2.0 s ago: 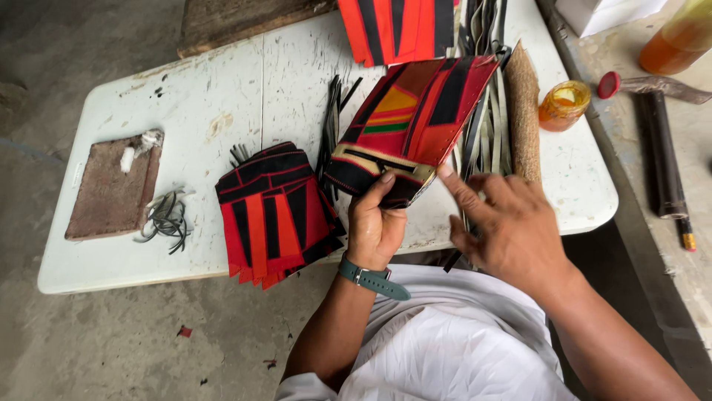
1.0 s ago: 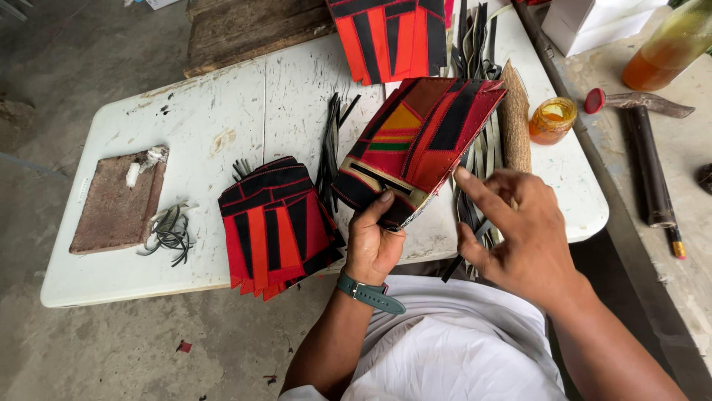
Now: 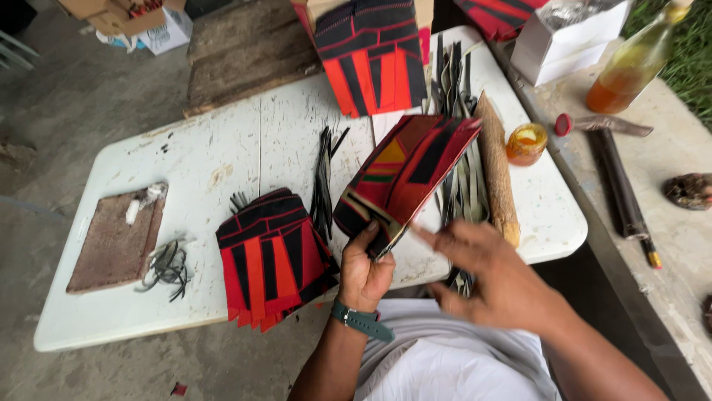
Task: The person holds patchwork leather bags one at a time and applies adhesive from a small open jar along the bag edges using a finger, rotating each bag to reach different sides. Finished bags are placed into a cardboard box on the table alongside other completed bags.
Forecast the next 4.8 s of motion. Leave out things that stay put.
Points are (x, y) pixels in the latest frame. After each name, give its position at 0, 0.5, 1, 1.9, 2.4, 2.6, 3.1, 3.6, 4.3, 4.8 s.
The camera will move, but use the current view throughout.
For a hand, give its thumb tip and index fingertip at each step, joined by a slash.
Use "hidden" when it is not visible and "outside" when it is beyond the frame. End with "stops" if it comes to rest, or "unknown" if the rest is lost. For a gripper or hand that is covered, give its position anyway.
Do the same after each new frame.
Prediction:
left hand: (371, 224)/(370, 214) (368, 229)/(371, 227) (342, 229)/(327, 206) (373, 232)/(361, 204) (372, 233)/(361, 204) (373, 233)/(363, 204) (372, 236)/(360, 206) (372, 236)/(361, 207) (374, 232)/(360, 205) (372, 230)/(356, 202)
right hand: (440, 295)/(417, 226) (476, 232)/(476, 166) (522, 166)/(527, 133) (514, 223)/(507, 161) (498, 245)/(493, 173) (494, 245)/(486, 178) (495, 238)/(487, 177) (491, 236)/(476, 188) (480, 251)/(458, 205) (453, 277)/(426, 236)

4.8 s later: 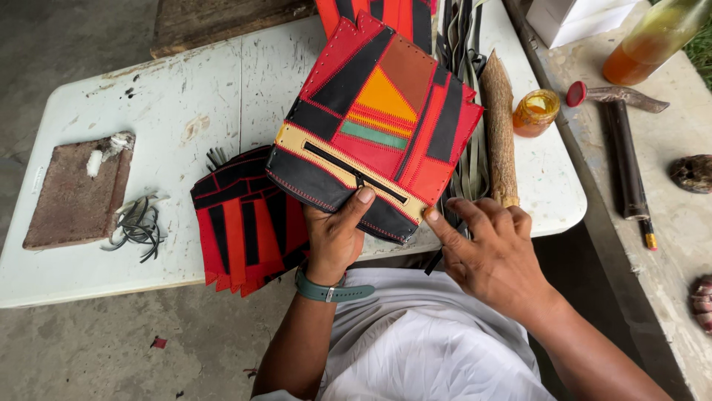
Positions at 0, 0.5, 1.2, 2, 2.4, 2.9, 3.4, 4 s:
left hand: (368, 196)/(351, 163) (366, 194)/(354, 167) (379, 190)/(364, 158) (373, 184)/(357, 155) (375, 181)/(357, 152) (372, 178)/(358, 152) (373, 176)/(363, 155) (356, 162)/(347, 136)
right hand: (449, 250)/(427, 206) (467, 244)/(442, 216) (544, 128)/(547, 105) (468, 241)/(454, 173) (450, 247)/(430, 196) (457, 247)/(425, 209) (457, 247)/(425, 214) (425, 251)/(393, 218)

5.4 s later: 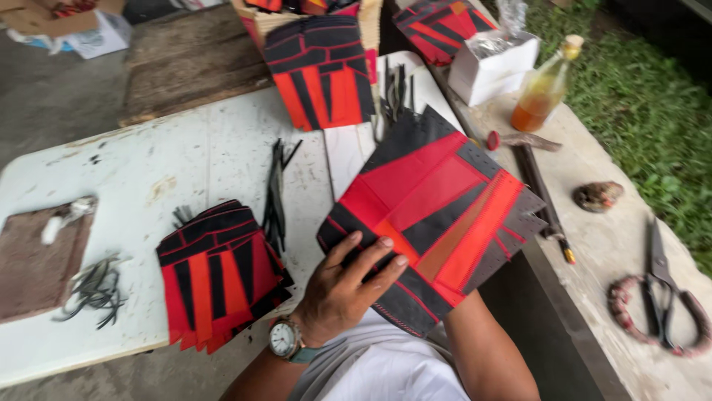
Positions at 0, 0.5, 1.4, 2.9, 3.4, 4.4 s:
left hand: (382, 278)/(399, 260) (313, 220)/(304, 201) (298, 232)/(286, 203) (354, 221)/(418, 251) (364, 219)/(392, 198) (304, 185)/(303, 165)
right hand: (454, 201)/(415, 183) (477, 203)/(430, 184) (393, 167)/(383, 71) (488, 140)/(444, 3) (545, 247)/(489, 151) (487, 156)/(459, 149)

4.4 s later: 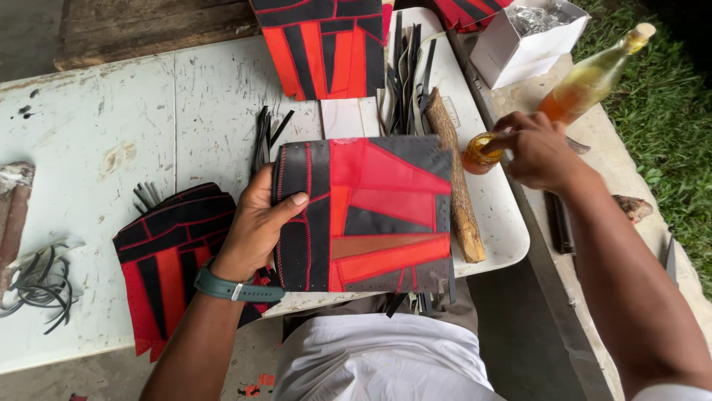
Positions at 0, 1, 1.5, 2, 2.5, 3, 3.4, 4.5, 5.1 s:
left hand: (305, 196)/(304, 171) (397, 238)/(421, 209) (398, 241)/(422, 205) (380, 234)/(399, 202) (363, 232)/(383, 193) (313, 214)/(316, 184) (310, 211)/(310, 191) (326, 243)/(329, 222) (308, 246)/(309, 218)
right hand: (514, 164)/(482, 151) (540, 243)/(481, 190) (525, 224)/(485, 191) (519, 243)/(475, 217) (503, 257)/(463, 221) (507, 168)/(495, 143) (496, 170)/(488, 146) (500, 246)/(458, 212) (520, 235)/(493, 214)

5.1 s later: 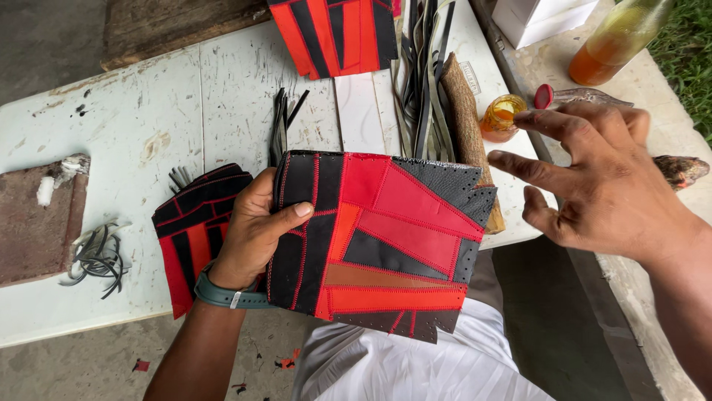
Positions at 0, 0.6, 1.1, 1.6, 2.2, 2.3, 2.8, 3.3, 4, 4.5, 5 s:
left hand: (309, 206)/(309, 180) (319, 233)/(316, 201) (322, 224)/(325, 200) (335, 233)/(341, 211) (334, 231)/(338, 207) (334, 231)/(339, 207) (329, 227)/(334, 204) (329, 224)/(334, 200) stops
right hand: (529, 188)/(498, 165) (550, 125)/(513, 102) (566, 131)/(525, 119) (541, 160)/(494, 139) (527, 178)/(485, 155) (525, 183)/(481, 161) (539, 148)/(512, 120) (519, 128)/(508, 114) (505, 172)/(462, 132) (502, 170)/(461, 142) (547, 139)/(512, 112)

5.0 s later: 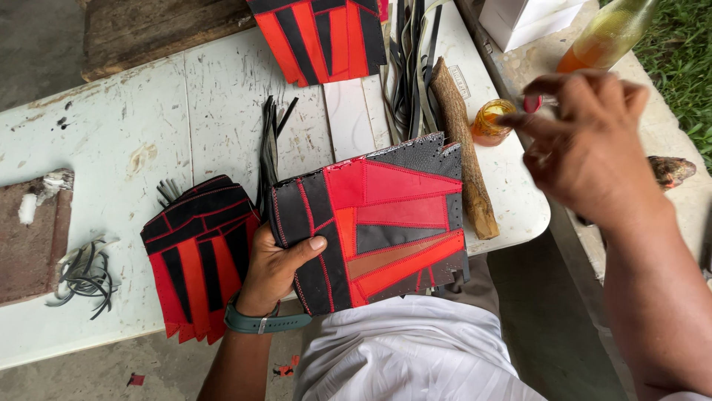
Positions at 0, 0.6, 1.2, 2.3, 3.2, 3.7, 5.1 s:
left hand: (320, 240)/(322, 214) (328, 230)/(330, 206) (324, 233)/(325, 209) (328, 242)/(326, 211) (329, 250)/(328, 219) (310, 241)/(306, 212) (307, 223)/(294, 196)
right hand: (540, 148)/(505, 121) (490, 177)/(452, 149) (502, 144)/(462, 119) (537, 127)/(503, 113) (502, 188)/(457, 128) (486, 209)/(460, 168) (481, 193)/(443, 142)

